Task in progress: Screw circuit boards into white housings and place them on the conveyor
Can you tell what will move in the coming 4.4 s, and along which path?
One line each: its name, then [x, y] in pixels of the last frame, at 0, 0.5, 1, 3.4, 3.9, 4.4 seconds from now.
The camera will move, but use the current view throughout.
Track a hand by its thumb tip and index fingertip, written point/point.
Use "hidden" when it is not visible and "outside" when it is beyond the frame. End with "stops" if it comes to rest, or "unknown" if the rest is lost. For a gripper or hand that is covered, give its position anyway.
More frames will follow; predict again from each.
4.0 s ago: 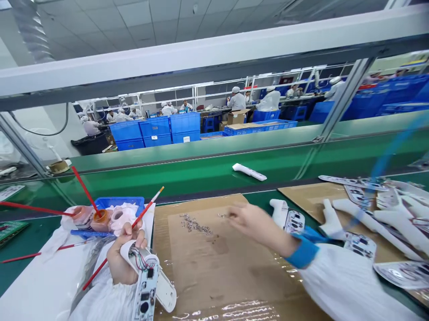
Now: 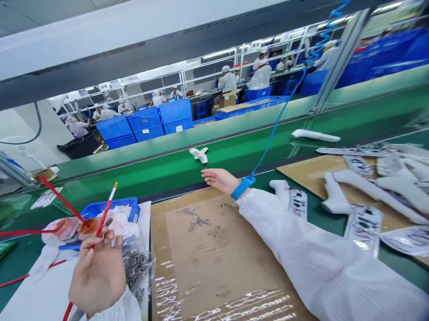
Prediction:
red-handled paintbrush: [98, 234] [114, 247] [112, 275] hidden hidden [113, 304]
white housing with circuit board: [290, 198] [290, 198] [295, 208] [248, 314] outside outside
left hand: [90, 246]/[96, 243] [106, 240]/[120, 232] [94, 260]/[132, 239] unknown
right hand: [201, 171]/[199, 174] [290, 191]/[296, 194] [291, 193]/[295, 200] [260, 289]/[218, 270] outside [215, 226]/[210, 226]

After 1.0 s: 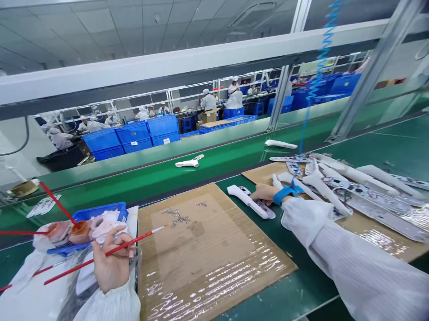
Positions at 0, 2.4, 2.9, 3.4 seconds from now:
red-handled paintbrush: [107, 254] hidden hidden [110, 270]
white housing with circuit board: [251, 202] [202, 254] [164, 297] [155, 298]
right hand: [248, 189]/[251, 195] [206, 232]/[186, 234] [170, 273]/[150, 297] [193, 219]/[189, 220]

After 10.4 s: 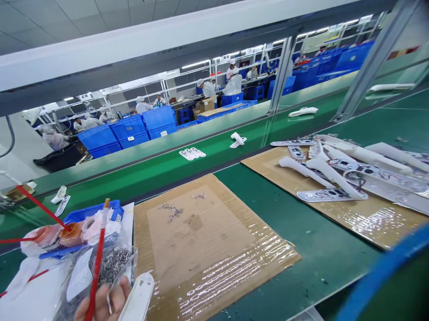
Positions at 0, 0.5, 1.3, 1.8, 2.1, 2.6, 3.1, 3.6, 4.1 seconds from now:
red-handled paintbrush: hidden [104, 253] [132, 224] [133, 222] [134, 223] [131, 222] [141, 223] [145, 224] [151, 223]
white housing with circuit board: [165, 274] [116, 295] [110, 267] [107, 269] [109, 269] [106, 270] [106, 266] [108, 271] [112, 271]

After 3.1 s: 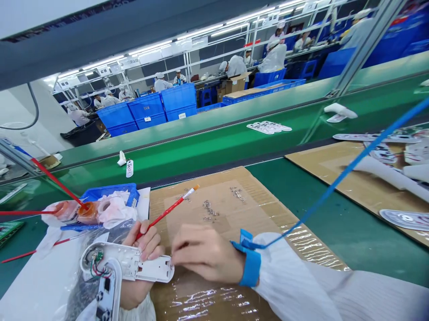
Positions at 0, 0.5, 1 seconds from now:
red-handled paintbrush: [160, 218] [163, 219] [171, 220]
right hand: [175, 252]/[170, 262] [175, 275]/[175, 278] [175, 270]/[174, 283]

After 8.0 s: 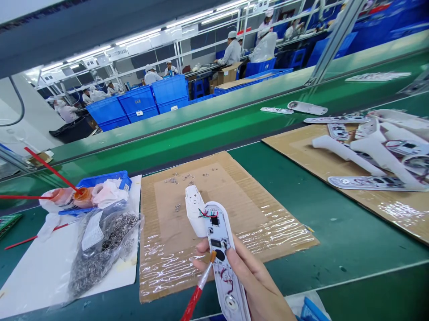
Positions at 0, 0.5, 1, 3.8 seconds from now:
red-handled paintbrush: hidden hidden [116, 252] [15, 262]
white housing with circuit board: [216, 243] [193, 243] [128, 286] [165, 149]
right hand: [224, 241]/[207, 226] [210, 252]/[184, 238] [163, 242]/[156, 247] [181, 162]/[180, 166]

